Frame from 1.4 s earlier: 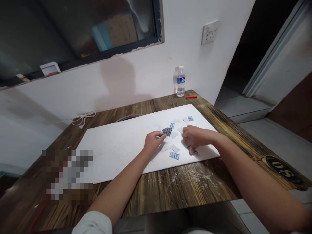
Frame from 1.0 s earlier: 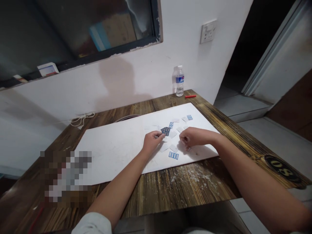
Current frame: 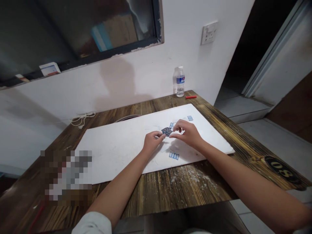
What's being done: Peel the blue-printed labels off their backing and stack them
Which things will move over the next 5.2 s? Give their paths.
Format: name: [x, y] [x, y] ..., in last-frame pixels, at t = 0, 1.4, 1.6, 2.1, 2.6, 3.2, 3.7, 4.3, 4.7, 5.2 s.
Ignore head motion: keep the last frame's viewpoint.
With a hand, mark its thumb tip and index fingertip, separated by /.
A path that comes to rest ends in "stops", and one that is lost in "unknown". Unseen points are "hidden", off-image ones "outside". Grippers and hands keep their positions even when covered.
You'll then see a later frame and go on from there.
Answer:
blue-printed label: [174, 156] [168, 132] hidden hidden hidden hidden hidden hidden hidden hidden
blue-printed label: [172, 125] [172, 125] [172, 125] [171, 126] [174, 131] [179, 137] [179, 136] [179, 136] [179, 137] [179, 134]
right hand: [170, 136]/[173, 134] [170, 133]/[174, 134] [169, 134]/[172, 135] [174, 132]/[171, 129] [176, 133]/[173, 131] [179, 145]/[174, 136] [178, 140]/[179, 135] [178, 140]/[179, 134] [178, 140]/[179, 135] [177, 136]/[177, 135]

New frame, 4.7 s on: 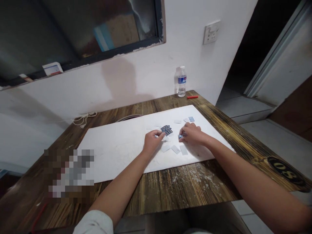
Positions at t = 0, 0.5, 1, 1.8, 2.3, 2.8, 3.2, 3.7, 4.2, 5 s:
blue-printed label: [180, 137] [180, 134] [174, 132] [171, 135] [170, 135] [173, 133] [169, 130] [168, 131] hidden hidden
right hand: [180, 140]/[180, 136] [178, 136]/[179, 135] [174, 133]/[176, 132] [171, 137]/[172, 133] [170, 136]/[174, 137] [171, 131]/[173, 132] [170, 131]/[174, 132] [169, 132]/[173, 134] [171, 131]/[174, 132] [195, 123]/[191, 122]

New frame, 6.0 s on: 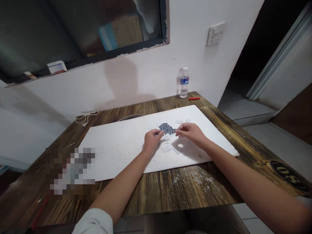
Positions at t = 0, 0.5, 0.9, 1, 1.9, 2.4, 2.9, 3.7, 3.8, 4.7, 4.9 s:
fanned stack of blue-printed labels: [165, 128] [167, 129] [166, 129] [162, 126] [160, 125] [161, 125] [166, 128] [167, 129] [167, 129] [154, 122] [154, 123]
blue-printed label: hidden hidden hidden hidden hidden [164, 149] [167, 133] [169, 133] hidden hidden hidden
left hand: [164, 131]/[163, 135] [165, 133]/[164, 135] [164, 131]/[163, 134] [161, 129]/[160, 132] [158, 127]/[157, 130] [159, 128]/[158, 131] [163, 131]/[163, 133] [165, 132]/[164, 134] [164, 132]/[163, 134] [152, 125]/[153, 129] [153, 125]/[154, 128]
right hand: [175, 131]/[177, 132] [172, 135]/[174, 136] [170, 134]/[172, 135] [169, 136]/[170, 136] [162, 154]/[157, 153] [165, 145]/[162, 147] [170, 134]/[173, 134] [170, 134]/[174, 135] [170, 134]/[173, 135] [160, 156]/[157, 141] [159, 158]/[155, 140]

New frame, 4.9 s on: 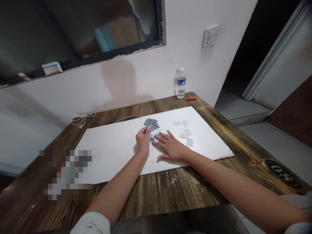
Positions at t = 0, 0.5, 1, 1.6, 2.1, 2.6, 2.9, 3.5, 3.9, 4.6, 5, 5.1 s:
fanned stack of blue-printed labels: [152, 124] [152, 124] [152, 124] [155, 125] [159, 127] [161, 128] [162, 129] [163, 130] [156, 126] stops
blue-printed label: [157, 136] [159, 145] [159, 143] [164, 137] [162, 134] [164, 133] hidden hidden hidden hidden hidden hidden
blue-printed label: [152, 138] [152, 138] [152, 138] [152, 138] [152, 138] [152, 138] [152, 138] [152, 138] [152, 138] [156, 150] stops
left hand: [150, 127]/[151, 129] [151, 127]/[151, 130] [151, 127]/[151, 130] [153, 128]/[153, 131] [157, 130]/[157, 132] [159, 131]/[158, 133] [159, 131]/[158, 133] [160, 131]/[159, 133] [153, 128]/[153, 130] stops
right hand: [157, 160]/[152, 141] [158, 151]/[157, 148] [162, 145]/[162, 147] [166, 138]/[164, 138] [163, 139]/[166, 138] [166, 137]/[166, 136] [168, 136]/[167, 136] [166, 136]/[166, 136] [160, 146]/[159, 142] [159, 157]/[154, 147] [158, 153]/[158, 152] [158, 153]/[158, 152]

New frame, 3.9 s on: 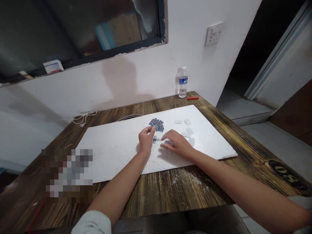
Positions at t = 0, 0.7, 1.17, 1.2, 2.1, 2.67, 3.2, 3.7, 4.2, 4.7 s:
blue-printed label: [155, 139] [158, 149] [158, 152] [158, 152] [157, 166] [158, 169] [158, 149] [164, 136] [170, 129] [177, 128]
right hand: [161, 145]/[161, 141] [160, 156]/[156, 147] [159, 152]/[159, 151] [159, 152]/[159, 151] [160, 180]/[158, 164] [158, 172]/[159, 170] [159, 151]/[156, 148] [163, 138]/[164, 137] [171, 128]/[171, 128] [176, 124]/[175, 122]

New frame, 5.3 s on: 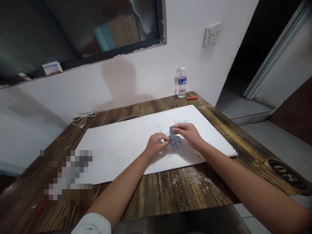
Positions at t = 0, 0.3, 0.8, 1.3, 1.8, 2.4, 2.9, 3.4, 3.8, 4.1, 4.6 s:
fanned stack of blue-printed labels: [175, 142] [175, 143] [175, 143] [175, 143] [175, 143] [169, 135] [157, 127] [160, 128] [160, 128] [160, 128] [169, 134]
blue-printed label: hidden hidden hidden hidden hidden hidden [169, 138] [169, 139] [169, 138] [170, 132] [175, 123]
left hand: [172, 141]/[171, 143] [172, 141]/[171, 144] [171, 141]/[171, 143] [171, 141]/[170, 143] [171, 142]/[171, 144] [166, 135]/[165, 137] [155, 128]/[156, 131] [159, 129]/[158, 132] [158, 129]/[158, 132] [158, 129]/[158, 132] [166, 134]/[165, 135]
right hand: [172, 130]/[171, 129] [170, 134]/[168, 135] [170, 135]/[168, 137] [170, 135]/[169, 136] [171, 134]/[170, 136] [175, 125]/[172, 125] [169, 146]/[168, 141] [171, 142]/[171, 143] [171, 141]/[171, 142] [173, 133]/[171, 134] [177, 123]/[176, 123]

